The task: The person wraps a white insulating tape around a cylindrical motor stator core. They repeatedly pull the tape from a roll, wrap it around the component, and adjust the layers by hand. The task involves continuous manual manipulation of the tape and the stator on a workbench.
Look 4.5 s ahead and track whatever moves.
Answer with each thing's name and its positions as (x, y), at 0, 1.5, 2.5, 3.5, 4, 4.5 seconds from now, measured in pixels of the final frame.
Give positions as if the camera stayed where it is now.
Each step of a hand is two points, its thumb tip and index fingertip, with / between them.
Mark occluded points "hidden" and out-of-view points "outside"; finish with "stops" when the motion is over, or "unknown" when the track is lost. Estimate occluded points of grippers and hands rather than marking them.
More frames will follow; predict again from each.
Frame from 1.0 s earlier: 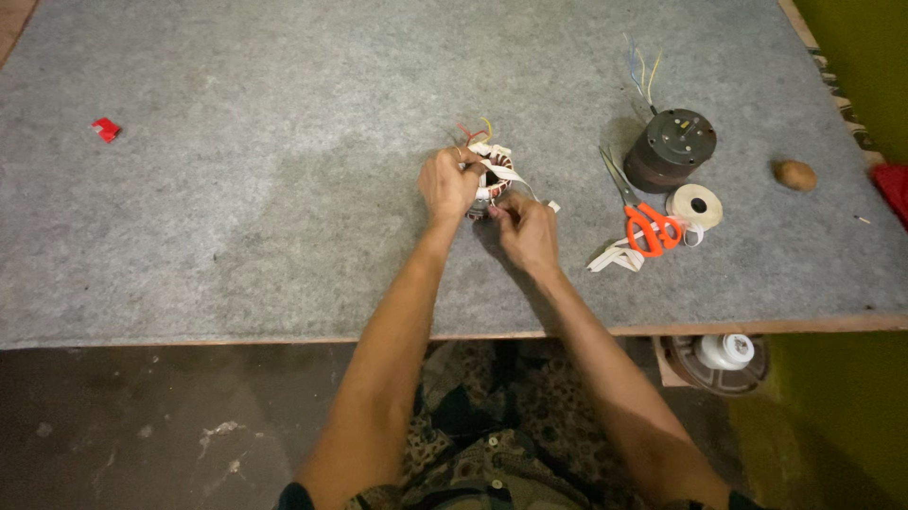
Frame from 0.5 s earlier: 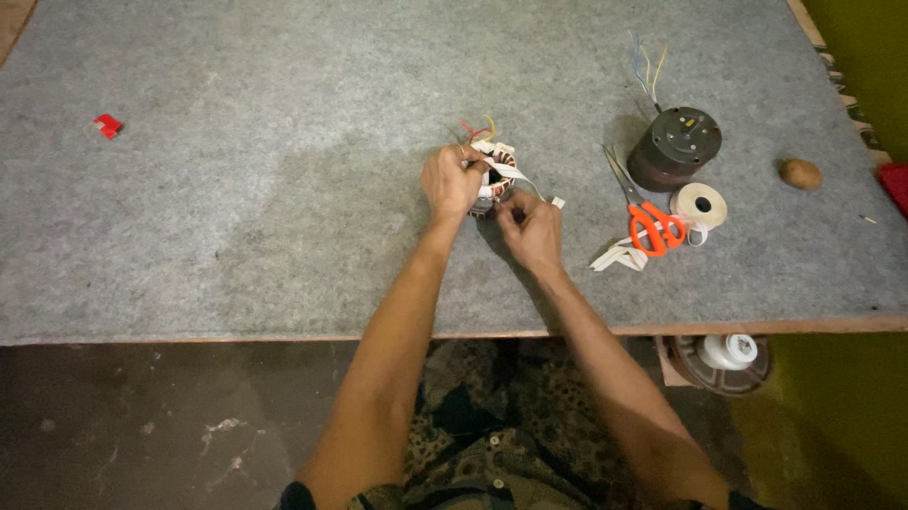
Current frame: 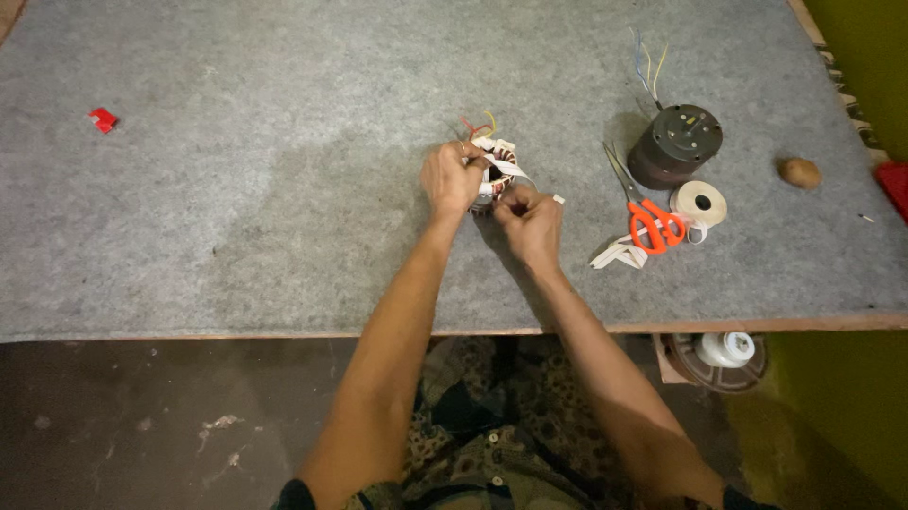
white insulating tape strip: (514, 171) (507, 207) (523, 225) (520, 225) (516, 224) (511, 206)
left hand: (486, 161)/(480, 153) (497, 177)/(494, 171) (500, 210)/(495, 205) stops
right hand: (501, 208)/(503, 212) (524, 161)/(533, 164) (485, 187)/(481, 177) (493, 182)/(487, 174) (495, 179)/(494, 168) (509, 140)/(508, 119)

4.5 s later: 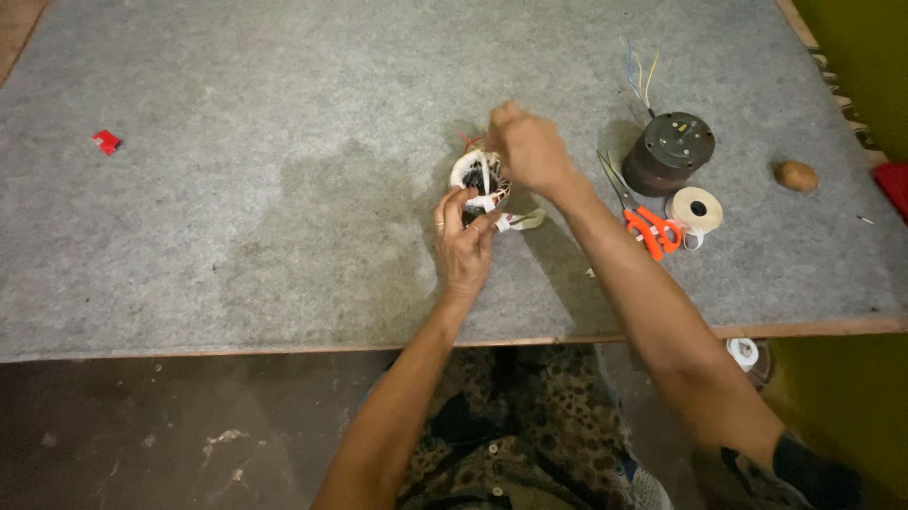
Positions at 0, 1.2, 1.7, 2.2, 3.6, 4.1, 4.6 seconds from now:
white insulating tape strip: (508, 215) (492, 210) (487, 166) (496, 149) (494, 135) (498, 127) (484, 132)
left hand: (492, 223)/(499, 214) (492, 226)/(499, 216) (491, 228)/(500, 220) (492, 220)/(488, 218) (502, 207)/(475, 195) (485, 216)/(484, 195) (506, 175)/(490, 164)
right hand: (504, 151)/(502, 131) (490, 184)/(492, 180) (492, 139)/(493, 128) (507, 109)/(506, 106) (504, 106)/(507, 112) (511, 85)/(513, 93) (493, 98)/(490, 98)

